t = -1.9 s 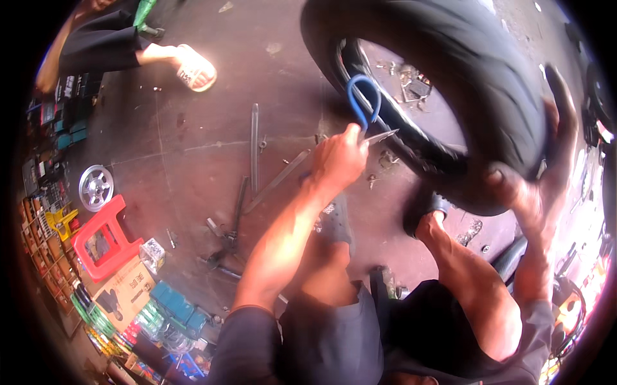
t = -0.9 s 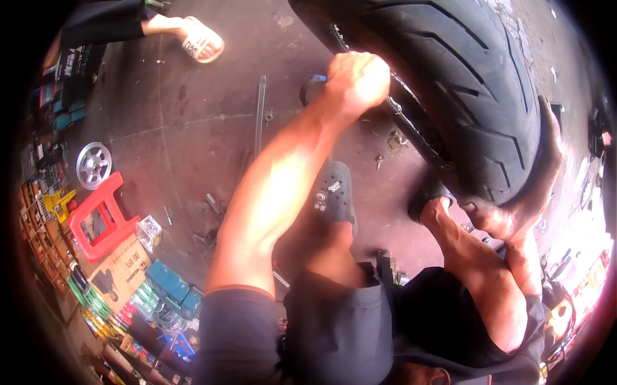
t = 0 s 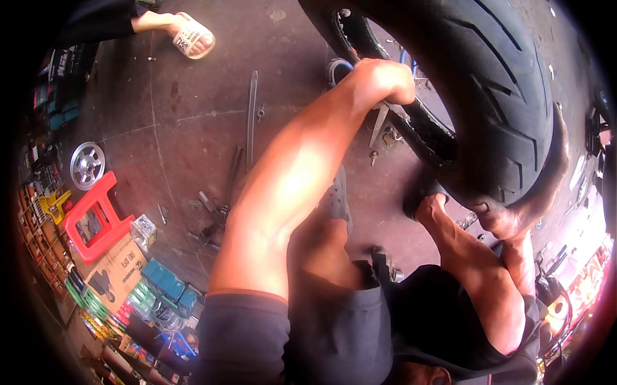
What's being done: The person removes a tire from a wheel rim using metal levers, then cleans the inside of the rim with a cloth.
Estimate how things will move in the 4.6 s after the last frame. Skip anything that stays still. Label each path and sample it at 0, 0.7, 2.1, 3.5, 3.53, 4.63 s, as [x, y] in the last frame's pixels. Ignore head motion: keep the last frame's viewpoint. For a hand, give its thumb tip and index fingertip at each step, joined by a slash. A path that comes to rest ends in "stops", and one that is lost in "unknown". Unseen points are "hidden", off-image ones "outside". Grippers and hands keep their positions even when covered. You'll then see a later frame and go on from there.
black rubber tire: [458, 82] [462, 82] [465, 71] [473, 89] stops
blue-handled scissors: [381, 85] [393, 96] [361, 79] [397, 80] [398, 76] [398, 96]
left hand: [396, 96]/[395, 97] [405, 95]/[402, 96] [388, 70]/[390, 66] [418, 97]/[419, 96] [418, 97]/[419, 96] [405, 103]/[407, 106]
right hand: [478, 206]/[554, 102] [474, 207]/[554, 105] [496, 177]/[554, 83] [499, 184]/[559, 90] [499, 184]/[559, 90] [502, 185]/[562, 94]

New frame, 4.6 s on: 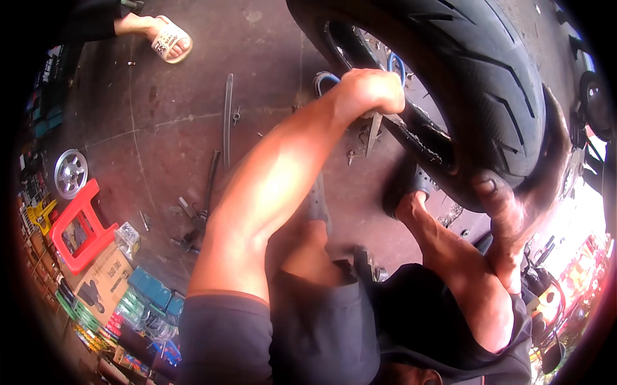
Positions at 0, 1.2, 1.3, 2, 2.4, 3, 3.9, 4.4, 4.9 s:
black rubber tire: [445, 85] [456, 90] [456, 91] [457, 82] [458, 84] [458, 59] [386, 81] [371, 138] [406, 173]
blue-handled scissors: [374, 94] [380, 104] [371, 107] [363, 119] [306, 121] [305, 45] hidden hidden [272, 108]
left hand: [381, 102]/[383, 104] [385, 116]/[377, 113] [386, 115]/[376, 112] [369, 125]/[358, 120] [313, 121]/[306, 122] [316, 50]/[302, 43] [236, 88]/[228, 37] [354, 143]/[242, 23] [459, 167]/[357, 42]
right hand: [480, 182]/[544, 87] [482, 184]/[549, 93] [484, 184]/[549, 94] [504, 174]/[554, 92] [519, 183]/[533, 79] [520, 119]/[538, 27] [361, 248]/[415, 158] [528, 192]/[544, 154] [568, 284]/[606, 222]

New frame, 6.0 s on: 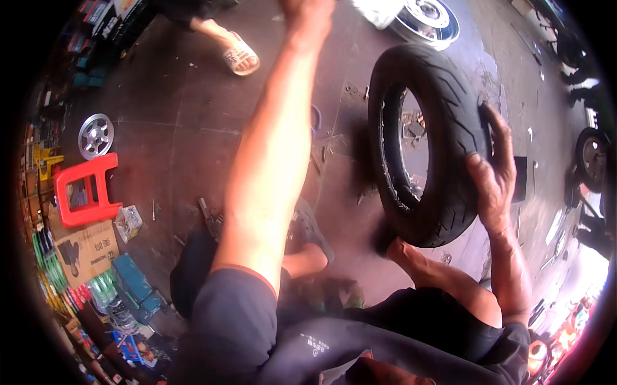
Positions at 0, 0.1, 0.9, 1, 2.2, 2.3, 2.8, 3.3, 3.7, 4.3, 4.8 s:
black rubber tire: [429, 144] [432, 138] [420, 142] [425, 144] [439, 162] [439, 163] [440, 159] [436, 151] [436, 148] [435, 144] [437, 127]
white cloth: [376, 12] [313, 45] [390, 163] [400, 181] [402, 194] [431, 213] [387, 165] [405, 186] [398, 197] [411, 186] [390, 140]
left hand: outside [328, 62]/[325, 58] [387, 153]/[380, 155] [400, 179]/[397, 180] [405, 216]/[407, 212] [425, 223]/[433, 224] [382, 161]/[388, 154] [390, 181]/[396, 177] [391, 207]/[391, 209] [397, 177]/[400, 178] [371, 141]/[375, 144]
right hand: [473, 157]/[484, 107] [480, 151]/[489, 108] [469, 184]/[492, 136] [476, 177]/[500, 136] [498, 201]/[512, 154] [496, 206]/[511, 161] [496, 199]/[509, 155] [486, 194]/[510, 148] [489, 186]/[510, 146] [493, 185]/[508, 148] [487, 122]/[484, 83]

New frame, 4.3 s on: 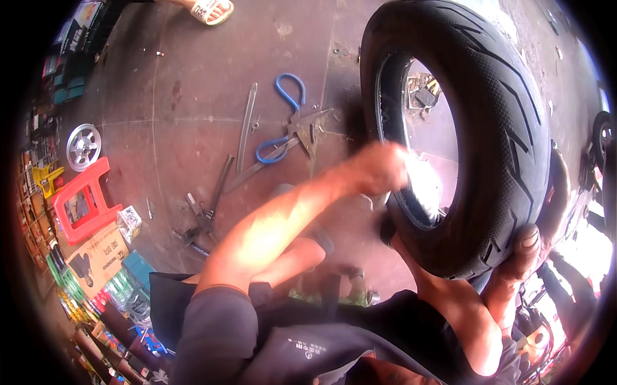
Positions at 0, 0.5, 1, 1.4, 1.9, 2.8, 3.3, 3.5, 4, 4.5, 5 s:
black rubber tire: [455, 138] [467, 129] [418, 32] [456, 71] [458, 77] [465, 89] [461, 94] [466, 94] [439, 76] [460, 95] [471, 113]
white cloth: [419, 181] [388, 123] [301, 169] [381, 58] [460, 132] [398, 109] [435, 140] [413, 107] [408, 118] [414, 141] [421, 160]
left hand: [402, 165]/[405, 164] [366, 119]/[372, 122] [276, 156]/[282, 151] [374, 90]/[372, 74] [447, 148]/[453, 138] [430, 131]/[418, 130] [452, 158]/[449, 169] [392, 129]/[390, 126] [421, 144]/[431, 138] [438, 182]/[458, 164] [430, 206]/[454, 189]
right hand: [535, 231]/[552, 151] [556, 141]/[548, 62] [499, 49]/outside [509, 111]/[550, 54] [507, 152]/[561, 100] [492, 182]/[559, 127] [480, 195]/[548, 137] [489, 189]/[552, 135] [476, 165]/[545, 87] [496, 181]/[560, 142] [478, 219]/[545, 183]

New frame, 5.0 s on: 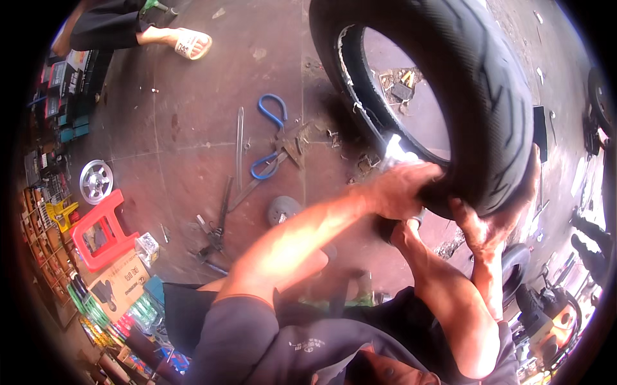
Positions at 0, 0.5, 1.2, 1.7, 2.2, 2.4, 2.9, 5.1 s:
black rubber tire: [429, 96] [425, 85] [402, 87] [383, 119] [380, 104] [365, 103] [338, 96] [378, 111]
white cloth: [398, 154] [375, 121] [339, 101] [389, 168] [324, 110] [315, 119] [355, 148] hidden
left hand: [415, 198]/[437, 177] [392, 153]/[401, 144] [355, 149]/[360, 132] [429, 190]/[430, 152] [327, 138]/[333, 117] [330, 148]/[329, 127] [393, 182]/[401, 152] [291, 132]/[296, 131]
right hand: [454, 203]/[528, 151] [454, 183]/[527, 139] [455, 158]/[516, 105] [457, 207]/[519, 122] [437, 141]/[490, 53] [423, 210]/[494, 110] [414, 180]/[440, 133] [462, 125]/[449, 125]

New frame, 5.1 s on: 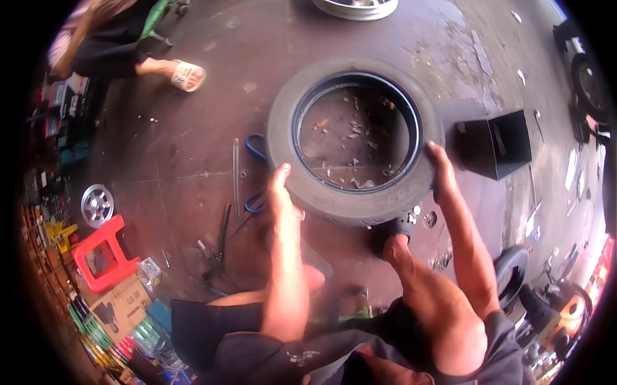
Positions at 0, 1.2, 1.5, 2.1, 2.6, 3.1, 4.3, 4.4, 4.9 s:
black rubber tire: [355, 140] [356, 152] [359, 146] [370, 144] [360, 152] [367, 142] [368, 139] [358, 141] [388, 135]
left hand: [276, 166]/[282, 164] [287, 177]/[283, 168] [288, 180]/[278, 168] [276, 193]/[278, 182] [295, 184]/[286, 175] [281, 213]/[240, 167] [314, 179]/[267, 144] [292, 155]/[281, 149] [260, 179]/[275, 162]
right hand: [437, 142]/[427, 142] [430, 175]/[449, 164] [450, 152]/[439, 151] [463, 180]/[459, 167] [439, 168]/[435, 170] [474, 193]/[448, 178] [452, 150]/[440, 150] [443, 144]/[439, 142] [504, 164]/[493, 134]

